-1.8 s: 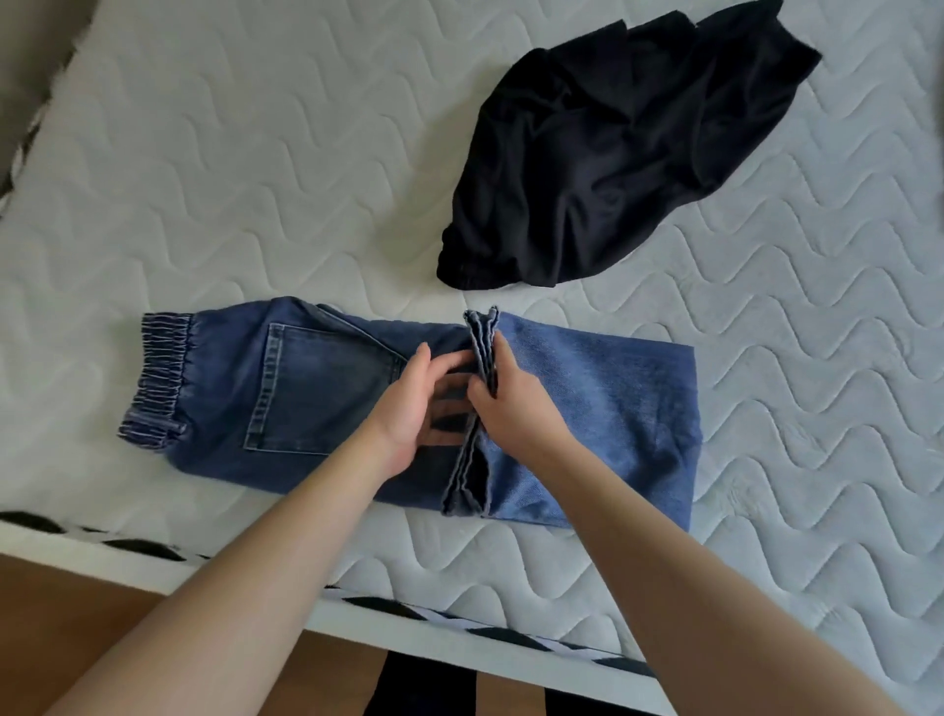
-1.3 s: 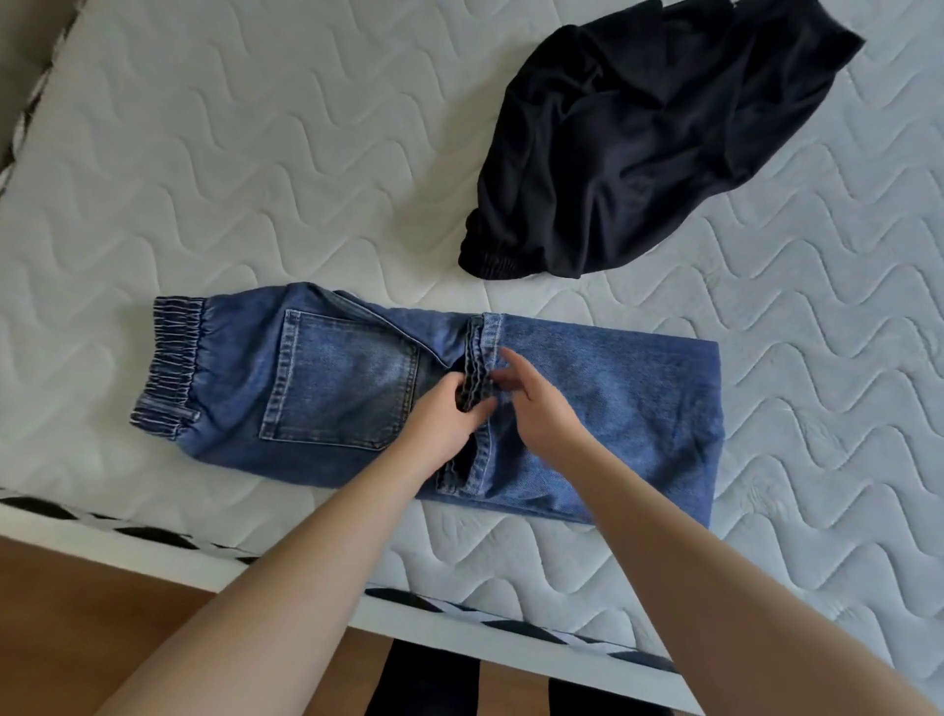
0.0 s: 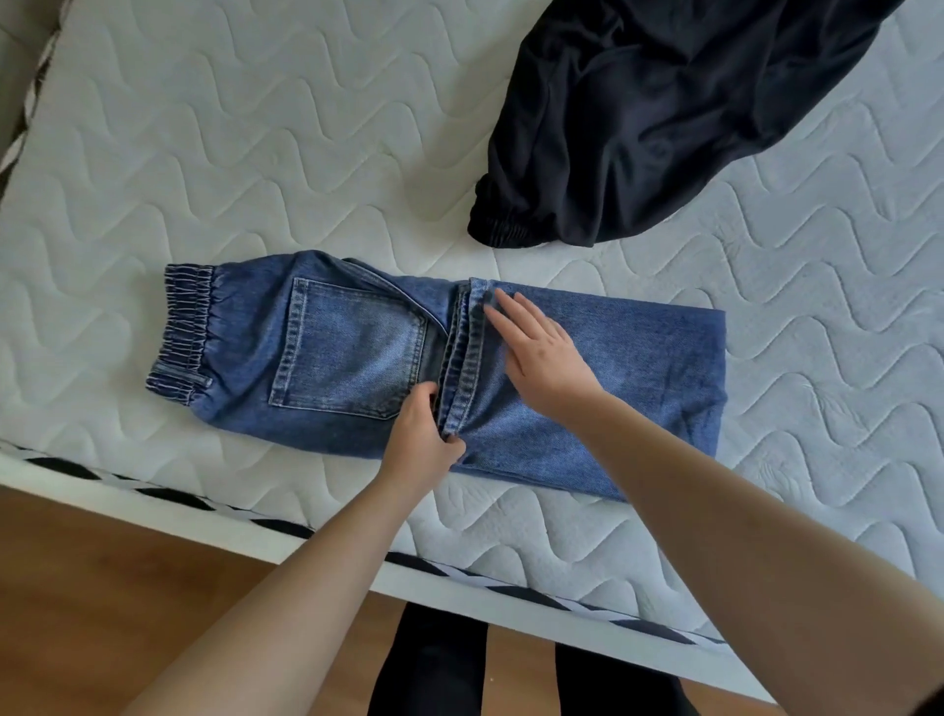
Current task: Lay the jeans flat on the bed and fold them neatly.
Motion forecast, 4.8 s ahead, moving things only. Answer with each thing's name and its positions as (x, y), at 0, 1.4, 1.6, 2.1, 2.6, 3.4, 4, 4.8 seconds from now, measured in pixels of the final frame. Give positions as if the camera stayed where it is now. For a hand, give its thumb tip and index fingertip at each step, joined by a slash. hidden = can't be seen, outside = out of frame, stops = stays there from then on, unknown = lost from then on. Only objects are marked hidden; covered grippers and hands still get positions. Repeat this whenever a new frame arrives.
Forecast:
blue denim jeans: (450, 376) (460, 375) (460, 375) (460, 375) (460, 375) (427, 365) (412, 380) (587, 390)
left hand: (456, 437)/(443, 393) (582, 391)/(593, 334) (579, 400)/(585, 334) (523, 367)/(532, 319) (326, 349)/(316, 304) (203, 340)/(201, 336) (265, 349)/(300, 304) (715, 391)/(661, 347)
right hand: (510, 347)/(490, 302) (663, 371)/(684, 323) (662, 369)/(682, 322) (622, 364)/(645, 314) (437, 352)/(447, 301) (386, 346)/(402, 291) (503, 328)/(485, 314) (763, 352)/(701, 353)

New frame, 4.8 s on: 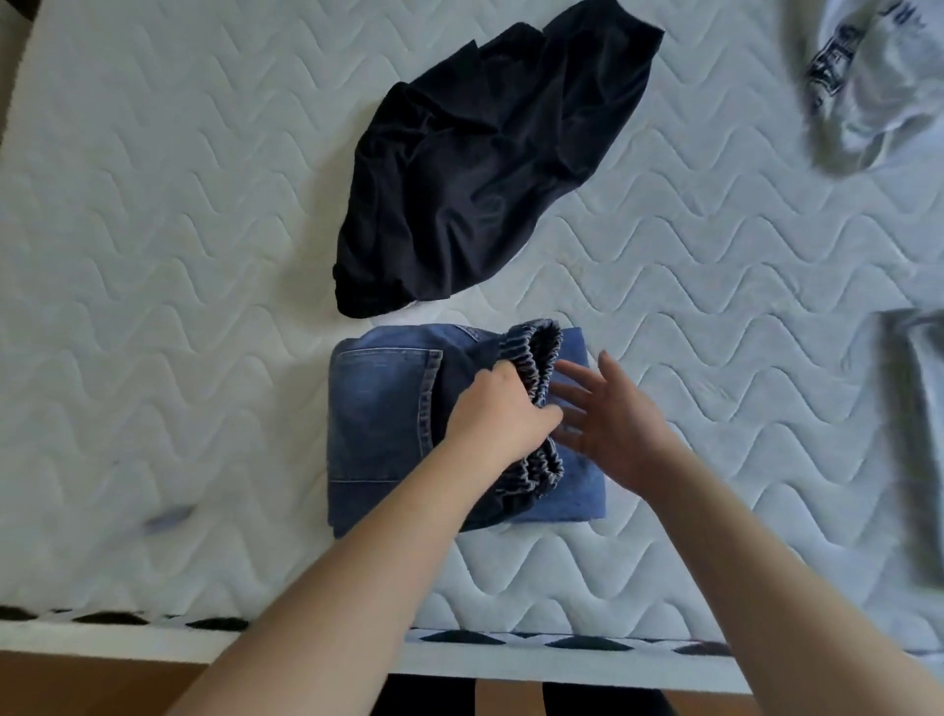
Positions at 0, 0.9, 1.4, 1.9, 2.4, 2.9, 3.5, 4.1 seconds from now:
left hand: (551, 402)/(508, 373) (469, 366)/(464, 343) (465, 359)/(457, 361) (490, 373)/(499, 335) (490, 361)/(470, 374) (489, 360)/(464, 365) (451, 351)/(436, 351) (406, 361)/(396, 353)
right hand: (595, 358)/(548, 370) (565, 403)/(569, 395) (571, 404)/(566, 388) (556, 398)/(557, 379) (567, 406)/(558, 389) (564, 390)/(572, 387) (558, 391)/(594, 378) (546, 396)/(592, 385)

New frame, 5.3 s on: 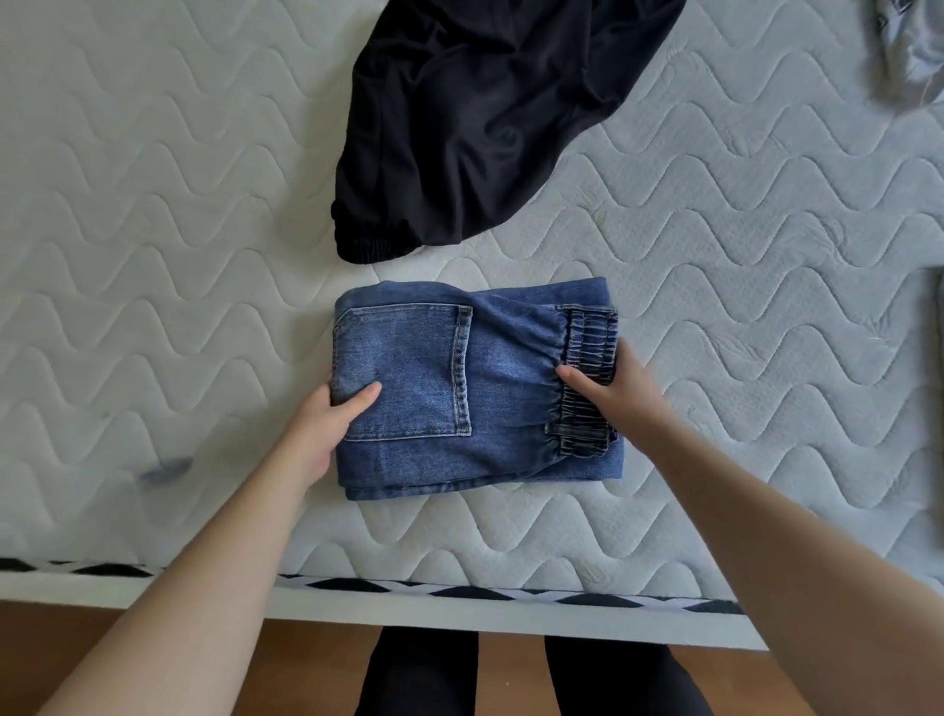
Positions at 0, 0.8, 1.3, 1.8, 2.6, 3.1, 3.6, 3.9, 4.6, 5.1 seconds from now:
blue denim jeans: (476, 387) (838, 469) hidden hidden hidden hidden hidden hidden hidden hidden
left hand: (382, 383)/(372, 377) (517, 390)/(512, 301) unknown
right hand: (558, 367)/(586, 349) outside unknown

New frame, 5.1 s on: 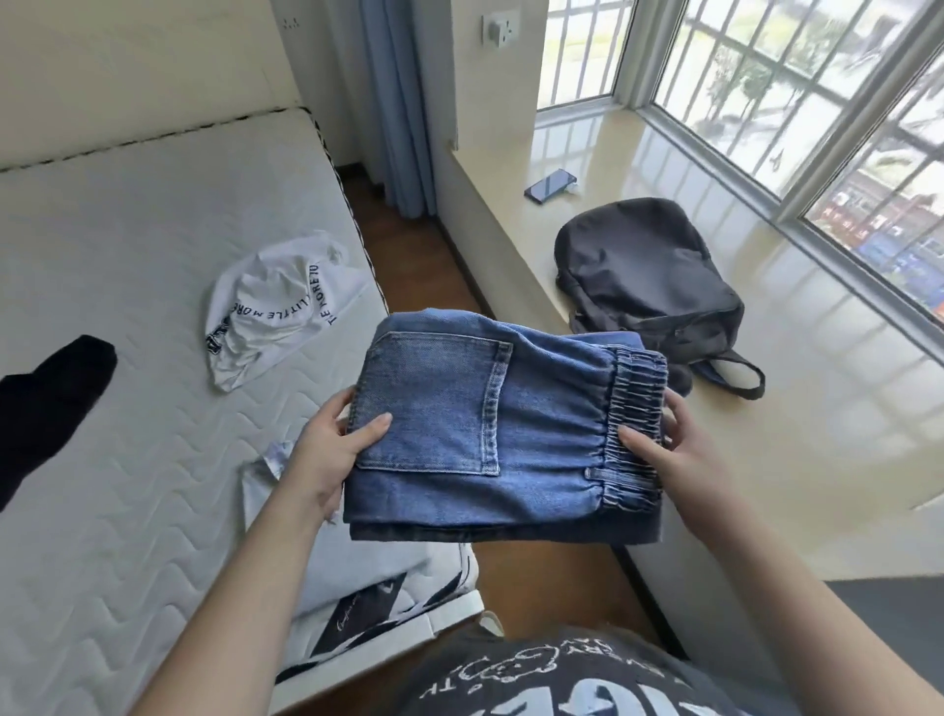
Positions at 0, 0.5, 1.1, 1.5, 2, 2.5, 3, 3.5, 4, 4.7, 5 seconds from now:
blue denim jeans: (504, 431) (481, 355) (463, 286) (400, 287) (314, 294) (311, 338) (306, 379) stops
left hand: (389, 418)/(375, 388) (380, 361)/(367, 339) (376, 312)/(352, 299) (321, 322)/(298, 308) (241, 317)/(214, 315) (248, 353)/(230, 348) (248, 404)/(230, 400) (248, 407)/(234, 426) (246, 391)/(217, 390) (299, 367)/(280, 356) (303, 370)/(287, 360)
right hand: (618, 433)/(635, 387) (571, 340)/(580, 304) (529, 261)/(526, 234) (458, 256)/(455, 232) (374, 270)/(378, 252) (362, 321)/(370, 307) (354, 363)/(360, 352) (347, 373)/(366, 369) (354, 351)/(373, 343) (324, 362)/(318, 350) (334, 357)/(321, 342)

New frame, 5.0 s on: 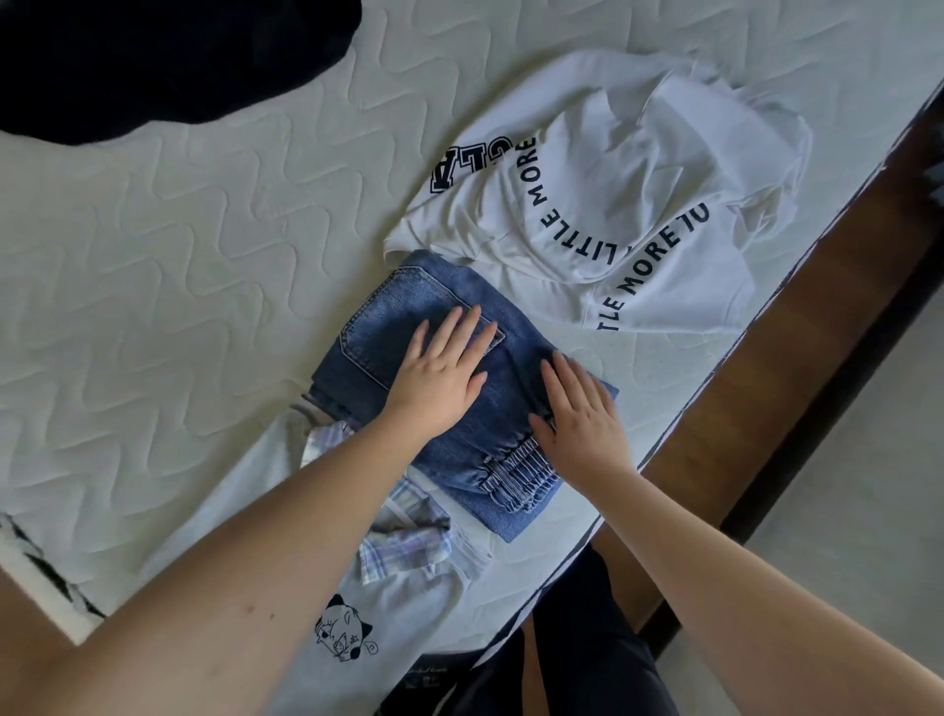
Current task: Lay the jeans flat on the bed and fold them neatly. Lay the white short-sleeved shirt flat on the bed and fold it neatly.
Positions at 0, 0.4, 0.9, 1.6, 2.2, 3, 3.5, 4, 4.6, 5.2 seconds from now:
white short-sleeved shirt with black lettering: (612, 195) (612, 195) (612, 195) (612, 195) (612, 195) (612, 195) (608, 194) (663, 132) outside outside
left hand: (479, 372)/(483, 325) (486, 407)/(494, 346) (696, 508)/(695, 403) (780, 361)/(770, 258) (698, 215)/(670, 133) (650, 222)/(604, 188) (622, 260)/(599, 236) (653, 101)/(634, 106) unknown
right hand: (533, 411)/(550, 358) (695, 462)/(719, 390) (931, 555)/outside outside (886, 127)/(867, 30) (686, 134)/(643, 103) (669, 144)/(645, 132) (733, 52)/(725, 59) outside outside

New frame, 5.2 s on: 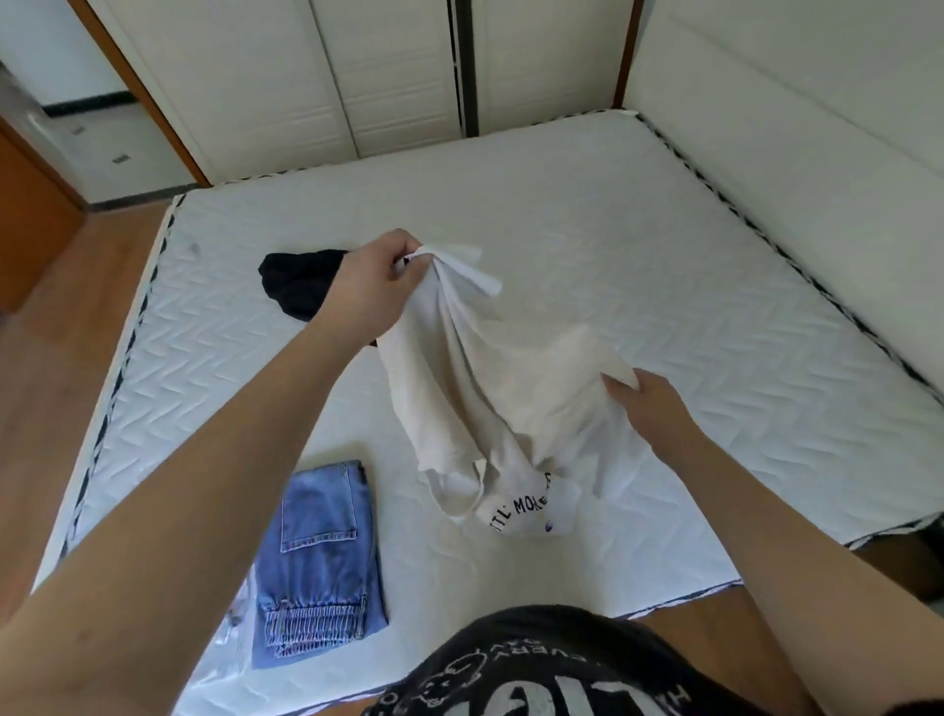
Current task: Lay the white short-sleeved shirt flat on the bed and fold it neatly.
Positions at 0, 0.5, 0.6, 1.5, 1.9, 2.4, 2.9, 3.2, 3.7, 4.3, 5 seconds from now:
white short-sleeved shirt with black lettering: (504, 399) (524, 457) (524, 458) (595, 372) (592, 324) (596, 298) (592, 372) (594, 388) (582, 401) (564, 438) (577, 472)
left hand: (422, 255)/(415, 267) (444, 368)/(455, 367) (484, 387)/(494, 381) (595, 276)/(603, 281) (625, 181)/(634, 189) (600, 130)/(612, 131) (505, 298)/(490, 287) (514, 297)/(506, 319) (550, 284)/(550, 313) (498, 420)/(504, 395) (394, 481)/(403, 472)
right hand: (604, 374)/(599, 384) (586, 337)/(578, 345) (585, 332)/(577, 337) (622, 349)/(607, 346) (617, 380)/(647, 383) (660, 393)/(661, 397) (740, 384)/(734, 377) (738, 454)/(721, 447) (642, 490)/(663, 462) (660, 441)/(645, 427) (777, 435)/(769, 456)

